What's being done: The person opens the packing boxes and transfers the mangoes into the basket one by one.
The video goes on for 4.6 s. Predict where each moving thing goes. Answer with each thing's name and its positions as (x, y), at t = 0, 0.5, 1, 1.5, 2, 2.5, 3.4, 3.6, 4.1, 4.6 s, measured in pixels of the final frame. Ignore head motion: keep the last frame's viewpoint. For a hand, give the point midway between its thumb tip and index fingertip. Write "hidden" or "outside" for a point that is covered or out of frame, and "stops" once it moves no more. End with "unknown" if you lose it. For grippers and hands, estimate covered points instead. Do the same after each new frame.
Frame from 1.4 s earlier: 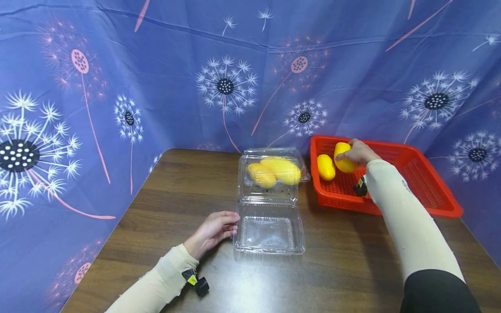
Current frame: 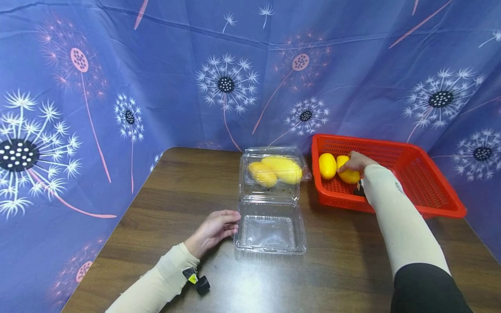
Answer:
right hand: (350, 164) (353, 168) (353, 167) (354, 163) (355, 162) (355, 161) (350, 154) (348, 152) (339, 153) (334, 156)

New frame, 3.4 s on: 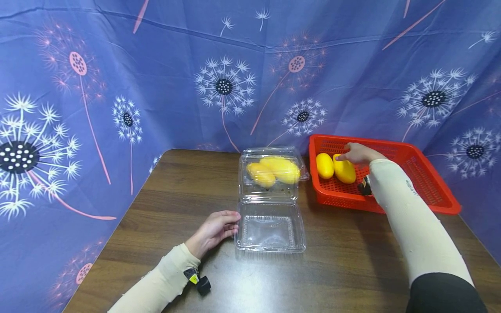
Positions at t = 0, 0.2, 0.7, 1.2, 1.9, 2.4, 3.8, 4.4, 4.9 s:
right hand: (347, 153) (344, 152) (336, 153) (331, 156) (324, 159) (321, 163) (317, 176) (314, 185) (309, 195)

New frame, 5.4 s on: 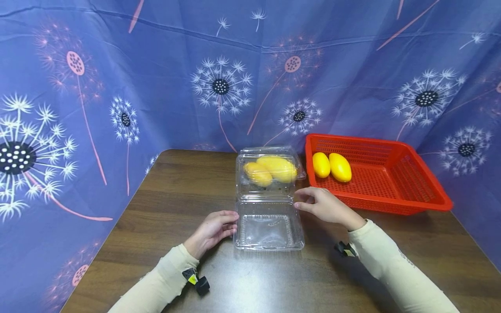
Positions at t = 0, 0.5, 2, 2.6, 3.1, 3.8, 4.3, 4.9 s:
empty clear plastic clamshell box: (267, 205) (267, 205) (267, 205) (255, 201) (238, 198) (212, 197) (199, 201) (191, 199)
left hand: (242, 218) (242, 219) (242, 219) (231, 215) (212, 213) (185, 209) (172, 207) (165, 205)
right hand: (301, 201) (303, 208) (300, 217) (290, 214) (271, 211) (244, 207) (229, 206) (219, 203)

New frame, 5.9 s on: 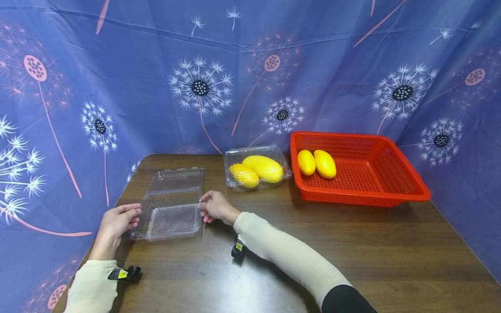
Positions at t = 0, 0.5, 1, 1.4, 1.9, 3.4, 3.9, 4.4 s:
empty clear plastic clamshell box: (172, 203) (172, 203) (171, 202) (169, 202) (168, 203) (162, 203) stops
left hand: (143, 210) (140, 209) (139, 209) (137, 210) (135, 205) (176, 182) (188, 173) (201, 166)
right hand: (201, 205) (202, 206) (202, 207) (201, 207) (204, 203) (223, 188) (234, 175) (247, 165)

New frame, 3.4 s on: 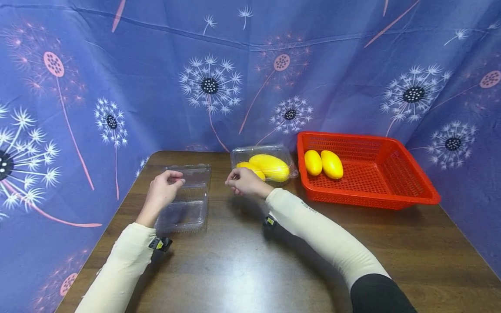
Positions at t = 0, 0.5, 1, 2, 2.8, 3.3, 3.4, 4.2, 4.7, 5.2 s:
clear plastic box with two mangoes: (264, 166) (264, 166) (264, 166) (263, 167) (259, 167) (259, 168) (259, 168) (255, 165) (254, 164) (257, 169)
left hand: (184, 178) (196, 170) (209, 163) (233, 163) (237, 169) (238, 171) (238, 171) (234, 167) (231, 167) (230, 169)
right hand: (230, 185) (241, 173) (254, 164) (276, 153) (279, 154) (282, 155) (282, 155) (281, 151) (282, 151) (287, 154)

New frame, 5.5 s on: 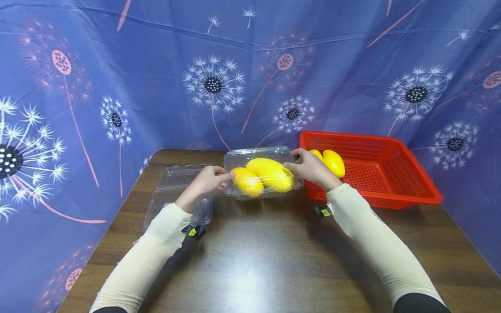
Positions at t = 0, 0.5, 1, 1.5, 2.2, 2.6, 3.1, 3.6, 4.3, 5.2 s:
clear plastic box with two mangoes: (262, 173) (266, 184) (265, 196) (262, 204) stops
left hand: (233, 174) (235, 187) (232, 202) (231, 209) (229, 205) (229, 206) (229, 212) (228, 222) (237, 230) (264, 229)
right hand: (293, 159) (297, 172) (299, 184) (295, 195) (293, 195) (293, 195) (296, 199) (299, 209) (298, 225) (300, 227)

